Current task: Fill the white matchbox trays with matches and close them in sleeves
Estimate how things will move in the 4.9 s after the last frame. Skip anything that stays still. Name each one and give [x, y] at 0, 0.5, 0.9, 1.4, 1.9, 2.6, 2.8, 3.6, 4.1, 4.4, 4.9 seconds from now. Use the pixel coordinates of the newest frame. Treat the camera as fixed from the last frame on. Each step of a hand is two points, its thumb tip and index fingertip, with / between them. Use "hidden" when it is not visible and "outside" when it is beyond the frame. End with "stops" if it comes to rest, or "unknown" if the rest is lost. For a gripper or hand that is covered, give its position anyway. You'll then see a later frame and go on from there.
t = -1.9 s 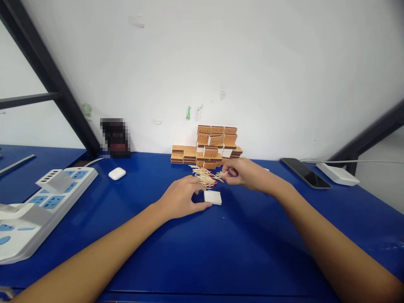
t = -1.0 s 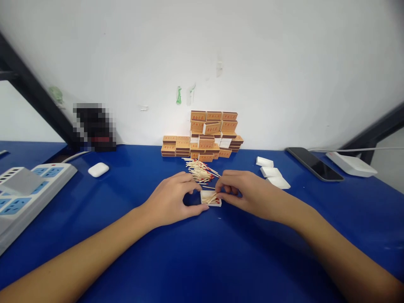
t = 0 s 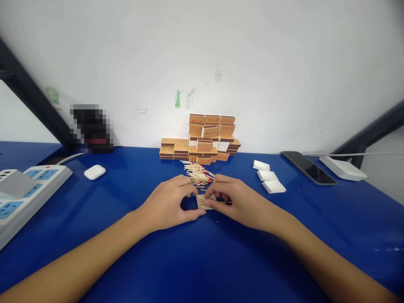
white matchbox tray: [206, 202] [207, 203] [206, 202] [207, 205] [208, 207] [209, 210] [209, 211] [209, 210] [207, 209] [208, 210] [210, 216]
bunch of red-tipped matches: [207, 202] [207, 204] [206, 203] [206, 206] [207, 207] [209, 210] stops
left hand: [204, 210]/[196, 200] [204, 212]/[196, 201] [203, 211]/[196, 201] [205, 214]/[196, 203] [206, 215]/[197, 206] [205, 218]/[197, 210] [205, 218]/[198, 209] [205, 220]/[201, 207] [204, 219]/[199, 206] [204, 220]/[199, 206] [203, 226]/[199, 212]
right hand: [206, 201]/[208, 203] [213, 199]/[211, 204] [209, 201]/[207, 204] [208, 205]/[208, 209] [206, 211]/[205, 216] [206, 216]/[207, 219] [205, 208]/[207, 211] [222, 198]/[224, 198] [212, 198]/[212, 203] [213, 189]/[215, 194] [206, 182]/[204, 177]

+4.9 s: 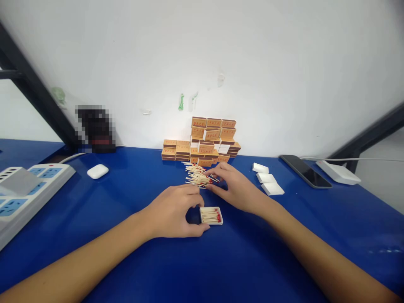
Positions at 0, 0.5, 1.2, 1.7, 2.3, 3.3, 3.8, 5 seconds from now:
white matchbox tray: [211, 216] [209, 209] [206, 203] [207, 205] stops
bunch of red-tipped matches: [205, 180] [206, 178] [205, 200] [205, 205] [204, 207] [204, 206] [205, 206] [209, 208]
left hand: [205, 225]/[200, 212] [205, 219]/[200, 206] [203, 212]/[197, 202] stops
right hand: [208, 183]/[205, 178] [209, 177]/[212, 182] [206, 204]/[207, 204] [211, 200]/[209, 206] [206, 208]/[199, 215] [216, 210]/[203, 214] [213, 205]/[206, 208] [213, 197]/[213, 203]

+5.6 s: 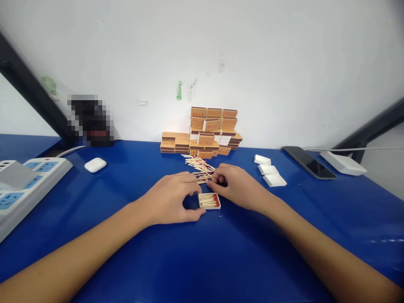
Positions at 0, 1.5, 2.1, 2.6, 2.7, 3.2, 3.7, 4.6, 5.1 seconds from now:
white matchbox tray: [210, 201] [213, 211] [210, 204] [208, 202] [208, 203] [208, 201] [209, 200] [208, 199] [206, 198]
left hand: [203, 210]/[199, 199] [206, 220]/[202, 209] [203, 214]/[199, 204] [202, 211]/[198, 201] [201, 211]/[198, 201] [201, 210]/[197, 200] [201, 209]/[197, 199] [201, 208]/[197, 199] [200, 206]/[194, 198]
right hand: [209, 182]/[217, 186] [205, 185]/[199, 182] [213, 184]/[218, 189] [216, 187]/[219, 186] [216, 187]/[219, 185] [217, 186]/[222, 192] [215, 184]/[218, 190] [218, 174]/[221, 175] [221, 178]/[223, 178]

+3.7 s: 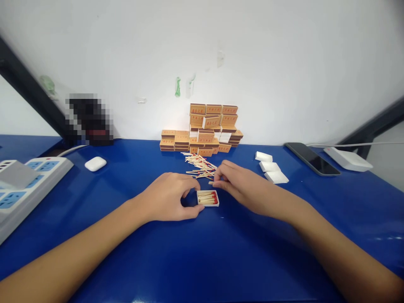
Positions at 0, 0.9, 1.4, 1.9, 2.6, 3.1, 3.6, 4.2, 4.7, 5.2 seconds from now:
red-tipped match: hidden hidden [217, 178] [219, 178] [206, 194] hidden hidden hidden hidden hidden
small bunch of red-tipped matches: hidden hidden hidden hidden hidden [203, 177] [208, 175] [206, 191] [205, 194] [204, 195]
right hand: [214, 183]/[218, 189] [218, 173]/[221, 174] [221, 177]/[223, 177] [223, 176]/[225, 182] [210, 191]/[212, 197] [206, 178]/[201, 177] [207, 174]/[210, 179] [210, 183]/[208, 188] [207, 192]/[206, 193] [209, 185]/[203, 189]

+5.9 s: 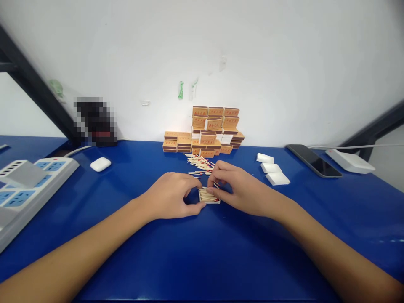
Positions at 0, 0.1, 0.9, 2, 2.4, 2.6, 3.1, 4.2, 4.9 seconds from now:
few red-tipped matches: hidden hidden [197, 173] [196, 177] [210, 174] [208, 192] [209, 193] stops
left hand: [203, 203]/[192, 199] [203, 203]/[193, 198] [203, 205]/[198, 197] [204, 212]/[200, 203] [203, 207]/[199, 198] [202, 204]/[198, 195] stops
right hand: [209, 189]/[211, 194] [211, 190]/[212, 194] [218, 180]/[220, 185] [197, 177]/[198, 178] [214, 172]/[215, 178] [211, 186]/[215, 191] [212, 187]/[211, 189] [213, 192]/[215, 195] [213, 187]/[218, 191]

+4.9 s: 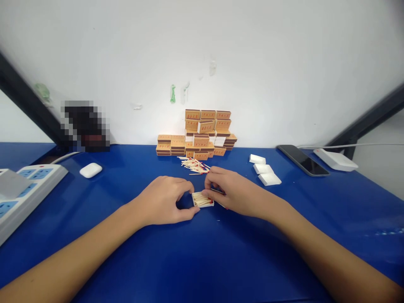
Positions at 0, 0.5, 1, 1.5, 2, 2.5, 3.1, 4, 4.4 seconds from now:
red-tipped match: [221, 204] [221, 204] [221, 204] [217, 200] [214, 196] [209, 189] [203, 197] hidden hidden
right hand: [207, 191]/[212, 194] [207, 191]/[213, 193] [210, 184]/[211, 188] [207, 190]/[208, 196] [218, 200]/[222, 197] [215, 192]/[217, 194] [211, 193]/[213, 196] [220, 180]/[218, 184] [218, 182]/[221, 187]

